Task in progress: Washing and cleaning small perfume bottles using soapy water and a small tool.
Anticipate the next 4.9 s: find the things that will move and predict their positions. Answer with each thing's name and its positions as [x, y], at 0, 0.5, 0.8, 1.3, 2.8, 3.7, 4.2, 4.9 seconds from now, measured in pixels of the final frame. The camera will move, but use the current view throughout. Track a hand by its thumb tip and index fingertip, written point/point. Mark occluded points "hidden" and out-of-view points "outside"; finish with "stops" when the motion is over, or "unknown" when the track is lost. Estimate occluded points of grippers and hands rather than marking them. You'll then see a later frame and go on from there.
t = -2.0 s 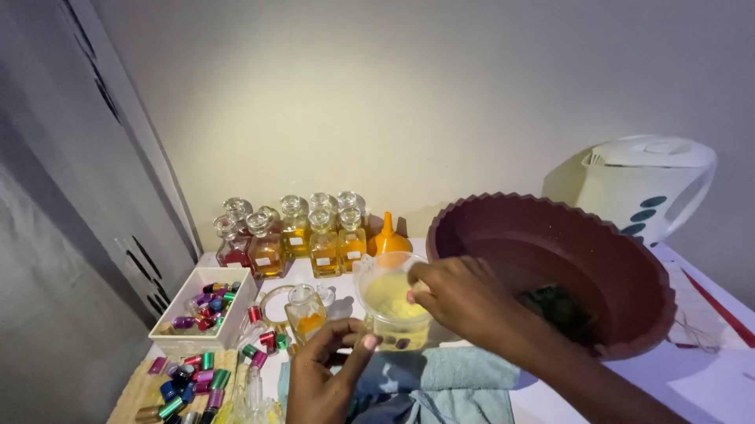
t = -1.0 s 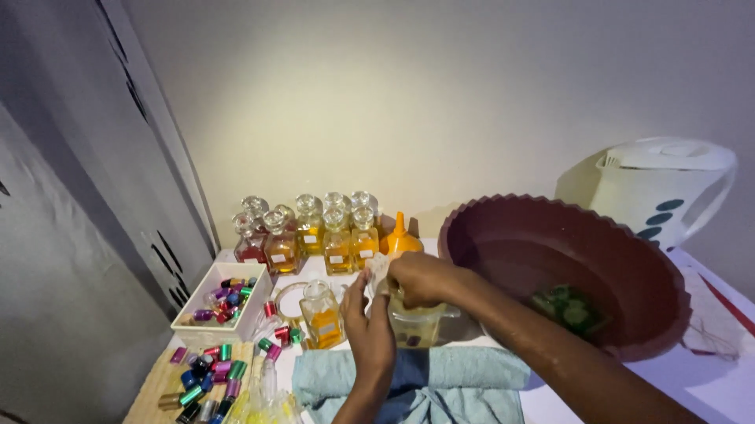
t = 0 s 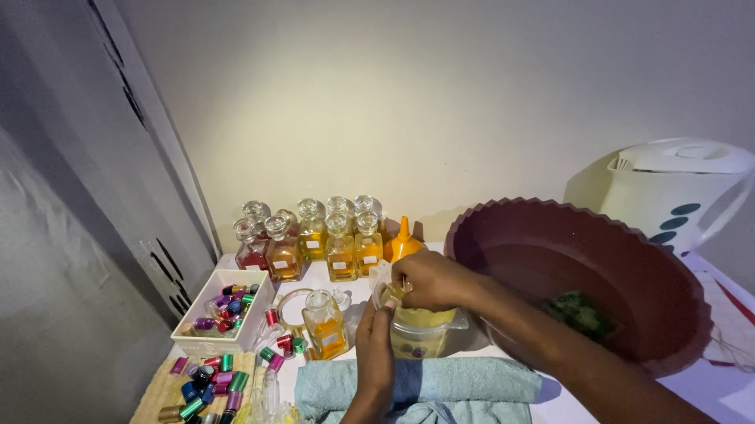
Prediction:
small clear glass perfume vial: [395, 291] [418, 252] [424, 269] [422, 253] [413, 274] [418, 256] [414, 257] [423, 262]
right hand: [404, 300]/[400, 290] [414, 273]/[413, 245] [429, 273]/[417, 267] [435, 253]/[413, 260] [414, 285]/[414, 277] [417, 289]/[409, 233] [414, 290]/[408, 229] [431, 269]/[410, 243]

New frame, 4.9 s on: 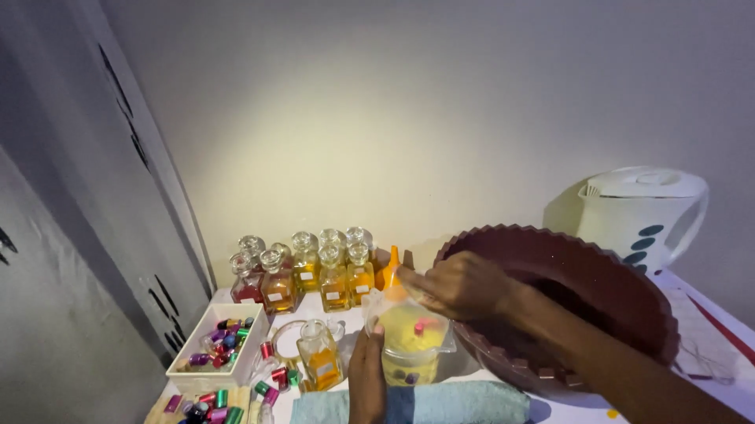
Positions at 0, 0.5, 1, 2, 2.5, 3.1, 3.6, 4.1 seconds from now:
small clear glass perfume vial: [412, 290] [433, 218] [406, 299] [406, 285] [412, 301] [410, 260] [406, 265] [411, 297]
left hand: [375, 326]/[383, 315] [375, 328]/[381, 314] [375, 329]/[371, 312] [373, 328]/[382, 318] [372, 328]/[381, 316] [372, 328]/[380, 315] [366, 333]/[371, 314] [366, 334]/[361, 315]
right hand: [420, 297]/[399, 273] [420, 242]/[439, 192] [411, 314]/[394, 277] [406, 304]/[399, 264] [417, 299]/[441, 311] [407, 285]/[442, 280] [403, 291]/[426, 274] [414, 310]/[438, 311]

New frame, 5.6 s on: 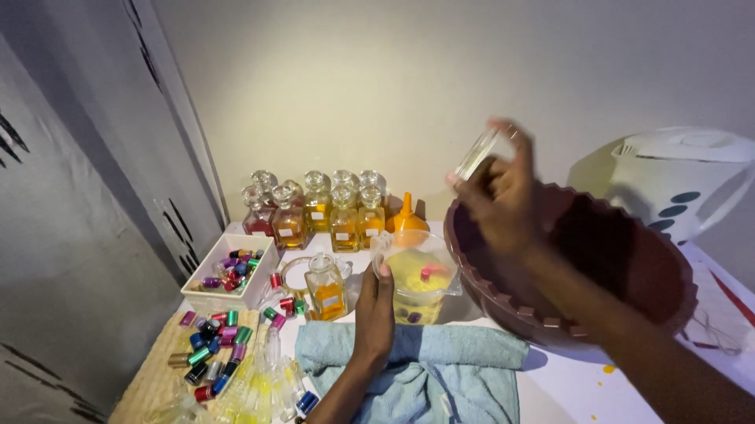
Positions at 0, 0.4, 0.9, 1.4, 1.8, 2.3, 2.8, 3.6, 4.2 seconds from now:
small clear glass perfume vial: [475, 154] [416, 230] [412, 234] [406, 263] [408, 267] [410, 271] [406, 271] [414, 251] [431, 224]
right hand: [450, 181]/[490, 127] [423, 232]/[409, 222] [443, 228]/[411, 233] [408, 266]/[408, 264] [412, 270]/[403, 269] [415, 275]/[422, 278] [411, 279]/[415, 279] [420, 257]/[417, 256] [423, 220]/[418, 212]

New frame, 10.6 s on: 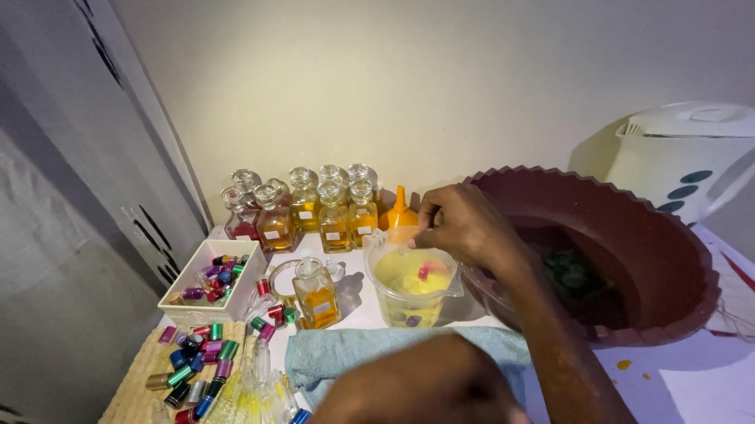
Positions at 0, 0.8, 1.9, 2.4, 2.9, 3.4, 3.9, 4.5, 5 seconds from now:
small clear glass perfume vial: [422, 232] [413, 250] [396, 263] [395, 263] [396, 248] [407, 223] [413, 194] [434, 199] [430, 201]
left hand: [520, 419]/[506, 416] [406, 265]/[401, 255] [379, 247]/[383, 247] [382, 249]/[387, 245] [380, 247]/[384, 237] [405, 243]/[400, 232] [416, 246]/[411, 238] [409, 250]/[406, 238] [416, 248]/[409, 208]
right hand: [416, 245]/[426, 237] [419, 252]/[414, 246] [410, 282]/[408, 274] [408, 283]/[405, 271] [397, 266]/[391, 254] [408, 225]/[406, 207] [419, 208]/[413, 188] [437, 210]/[420, 196] [434, 214]/[416, 201]

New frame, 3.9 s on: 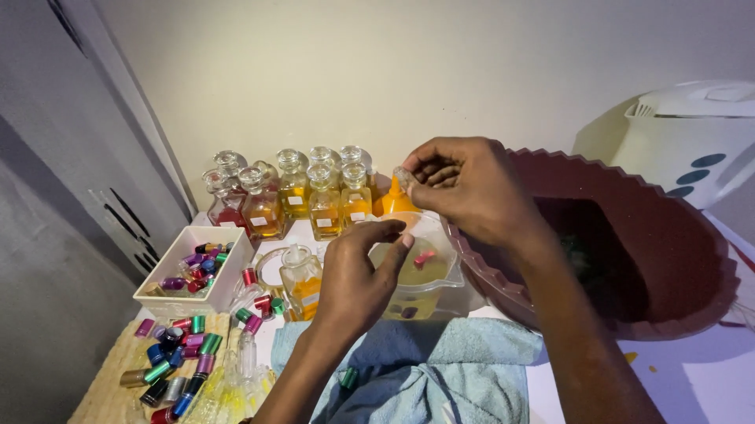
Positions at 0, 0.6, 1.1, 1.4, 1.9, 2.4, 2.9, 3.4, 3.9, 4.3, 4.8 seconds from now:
small clear glass perfume vial: [406, 180] [429, 187] [424, 189] [420, 190] [420, 189] [424, 189] [428, 183] [426, 187] [396, 252] [396, 257] [404, 217]
left hand: [409, 238]/[404, 228] [402, 241]/[398, 228] [408, 240]/[401, 196] [420, 247]/[398, 196] [418, 246]/[384, 196] [422, 247]/[392, 196] [416, 245]/[388, 195] [416, 248]/[391, 197] [369, 247]/[369, 202] [371, 251]/[375, 208] [385, 225]/[384, 204]
right hand: [412, 196]/[406, 174] [432, 198]/[414, 183] [429, 203]/[410, 189] [426, 204]/[406, 196] [423, 198]/[403, 190] [421, 203]/[409, 191] [425, 194]/[410, 175] [427, 195]/[413, 179] [402, 261]/[401, 259] [403, 268]/[400, 264] [405, 216]/[393, 198]

